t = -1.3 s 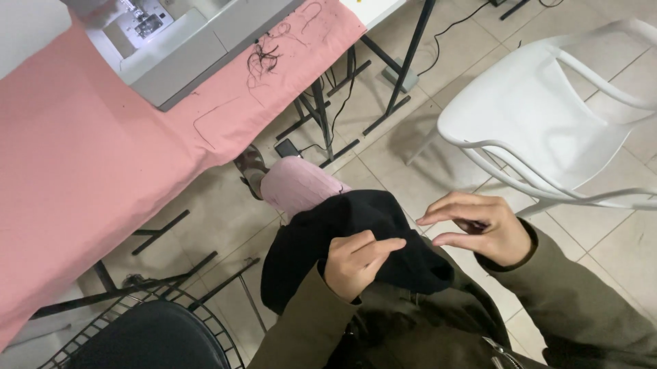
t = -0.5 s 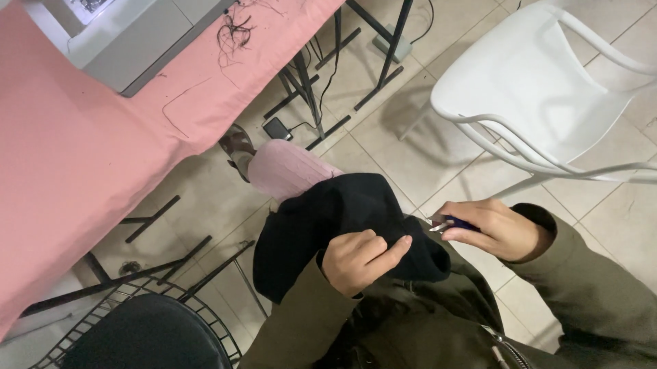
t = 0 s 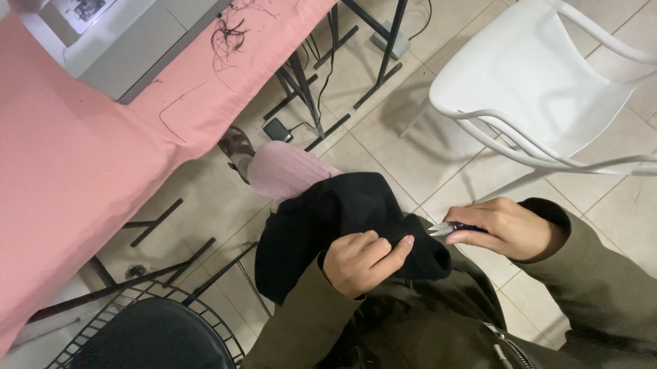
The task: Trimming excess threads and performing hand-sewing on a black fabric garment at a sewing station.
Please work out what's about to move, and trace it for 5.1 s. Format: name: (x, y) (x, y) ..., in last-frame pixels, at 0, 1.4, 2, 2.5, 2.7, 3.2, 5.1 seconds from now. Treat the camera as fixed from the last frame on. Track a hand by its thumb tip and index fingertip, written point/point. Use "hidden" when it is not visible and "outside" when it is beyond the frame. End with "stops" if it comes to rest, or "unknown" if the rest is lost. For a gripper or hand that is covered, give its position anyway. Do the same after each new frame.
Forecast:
black pants: (339, 217) (342, 220) (345, 219) (343, 220) (343, 220) (343, 223) (262, 201)
blue thread snips: (452, 228) (450, 229) (482, 182) (478, 168) (446, 215) (435, 213) hidden
left hand: (400, 248)/(411, 240) (405, 250)/(415, 241) (404, 249)/(416, 244) (398, 242)/(407, 237) (395, 229)/(386, 225) (412, 236)/(391, 228) (43, 281)/(22, 273)
right hand: (452, 246)/(446, 231) (447, 248)/(448, 234) (461, 203)/(461, 186) (457, 182)/(451, 163) (424, 232)/(412, 202) (411, 228)/(408, 224) unknown

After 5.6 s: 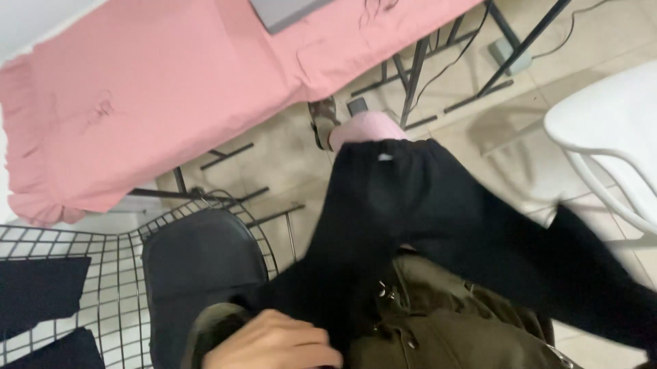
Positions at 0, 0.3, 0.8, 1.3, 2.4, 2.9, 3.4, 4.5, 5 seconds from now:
black pants: (400, 215) (399, 221) (409, 212) (418, 201) (415, 171) stops
blue thread snips: hidden hidden (506, 153) (488, 155) (417, 41) (287, 71) (298, 71) stops
short black thread scrap: (302, 49) (302, 49) (302, 49) (302, 49) hidden (243, 39) (203, 95) hidden hidden
left hand: outside/(326, 360) (345, 366)/(351, 358) (370, 187)/(368, 177) (382, 170)/(385, 161) (330, 46)/(324, 40) (225, 22)/(235, 21) (172, 85)/(178, 88) outside outside

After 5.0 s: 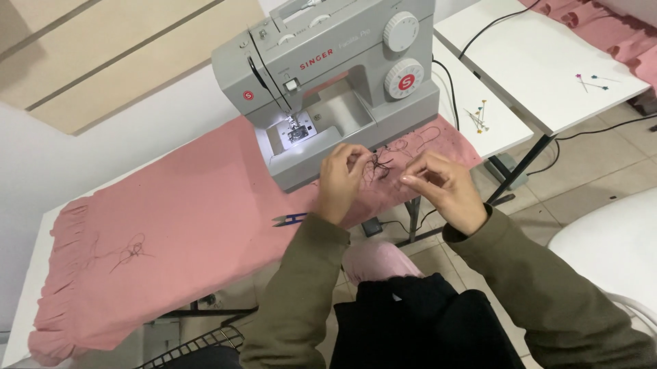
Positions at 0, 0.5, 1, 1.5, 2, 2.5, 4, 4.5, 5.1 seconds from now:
blue thread snips: (292, 219) (292, 219) (292, 219) (292, 219) (292, 219) (292, 219) (292, 219) (294, 213) (328, 194)
hand-sewing needle: (400, 179) (440, 186) (437, 186) (413, 193) (396, 200) (404, 206) hidden hidden hidden
left hand: (369, 155)/(367, 153) (377, 179)/(371, 162) (371, 169)/(379, 156) (276, 151)/(270, 148) (222, 169)/(221, 171) (265, 139)/(263, 133) (256, 128)/(259, 126) (241, 154)/(241, 157) outside
right hand: (406, 180)/(406, 181) (449, 189)/(448, 189) (448, 188)/(443, 186) (426, 194)/(418, 193) (408, 199)/(403, 200) (415, 203)/(409, 203) (323, 201)/(314, 191) (312, 217)/(299, 205) (338, 204)/(334, 192)

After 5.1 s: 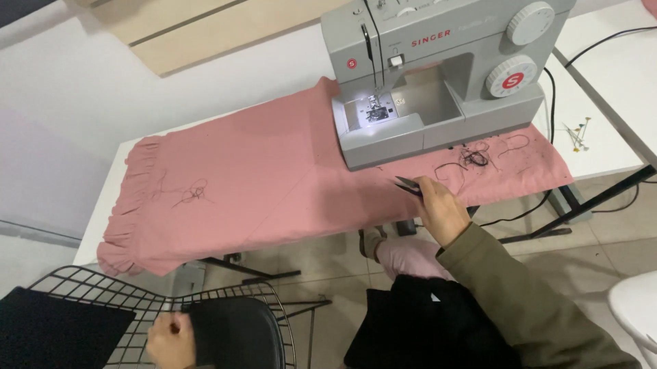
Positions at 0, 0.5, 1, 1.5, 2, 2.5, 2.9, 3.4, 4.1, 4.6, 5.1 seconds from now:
blue thread snips: (411, 187) (405, 181) (354, 178) (339, 173) (338, 170) (330, 192) stops
hand-sewing needle: hidden hidden hidden hidden hidden hidden hidden hidden (404, 321) (424, 360) outside
long black sewing thread: hidden (299, 208) (324, 168) (321, 168) (319, 168) (304, 223) (347, 250) (347, 268) (392, 323) (408, 351) outside
left hand: (177, 315)/(176, 322) (192, 269)/(180, 264) (330, 163)/(322, 152) (325, 165)/(323, 161) (321, 167)/(319, 164) (327, 218)/(325, 213) (351, 253)/(348, 248) (350, 271)/(346, 267) (388, 321)/(387, 316) (404, 353)/(401, 347) outside
right hand: (418, 199)/(418, 186) (409, 190)/(416, 180) (353, 178)/(356, 181) (337, 166)/(340, 182) (337, 171)/(341, 183) (397, 184)/(397, 181) (405, 192)/(407, 187) (403, 197)/(401, 189) (414, 325)/(418, 317) (437, 365)/(436, 354) outside

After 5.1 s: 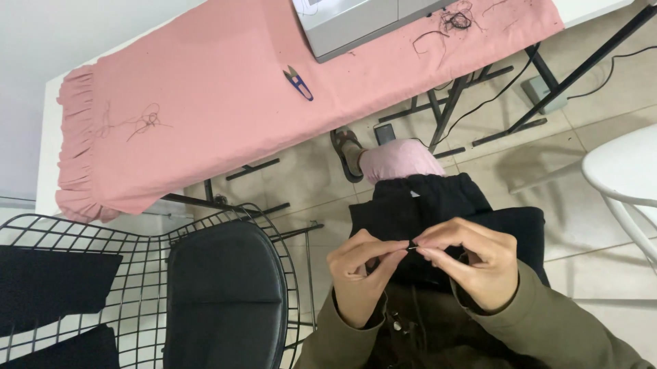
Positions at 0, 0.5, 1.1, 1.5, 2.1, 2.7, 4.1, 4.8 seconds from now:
hand-sewing needle: (413, 247) (415, 280) (419, 291) (421, 291) (424, 291) (426, 296) (428, 301) (451, 285)
long black sewing thread: (407, 247) (409, 285) (413, 295) (416, 293) (420, 295) (422, 299) (424, 302) hidden
left hand: (403, 252)/(401, 240) (407, 285)/(405, 273) (411, 293)/(409, 285) (413, 292)/(411, 284) (415, 293)/(413, 287) (418, 296)/(417, 290) (423, 300)/(416, 294) (352, 260)/(351, 265)
right hand: (424, 251)/(426, 244) (428, 287)/(428, 281) (429, 298)/(428, 293) (430, 298)/(432, 294) (431, 299)/(434, 293) (434, 302)/(437, 297) (436, 308)/(438, 301) (466, 286)/(472, 284)

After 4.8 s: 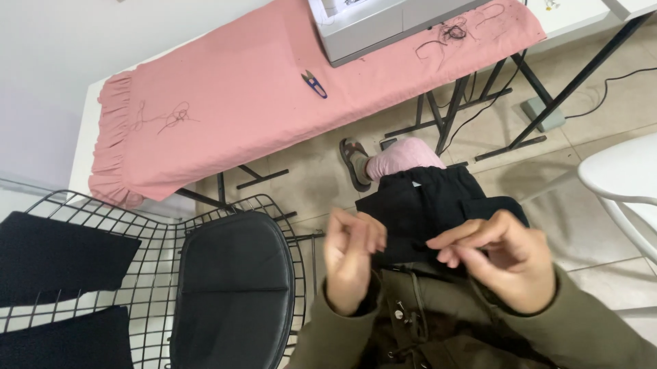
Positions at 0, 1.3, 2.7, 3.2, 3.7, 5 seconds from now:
hand-sewing needle: (450, 247) (400, 223) hidden hidden hidden (463, 237)
left hand: (361, 223)/(360, 230) (380, 208)/(377, 211) unknown
right hand: (464, 249)/(469, 245) (410, 220)/(402, 215) (433, 242)/(436, 246) unknown

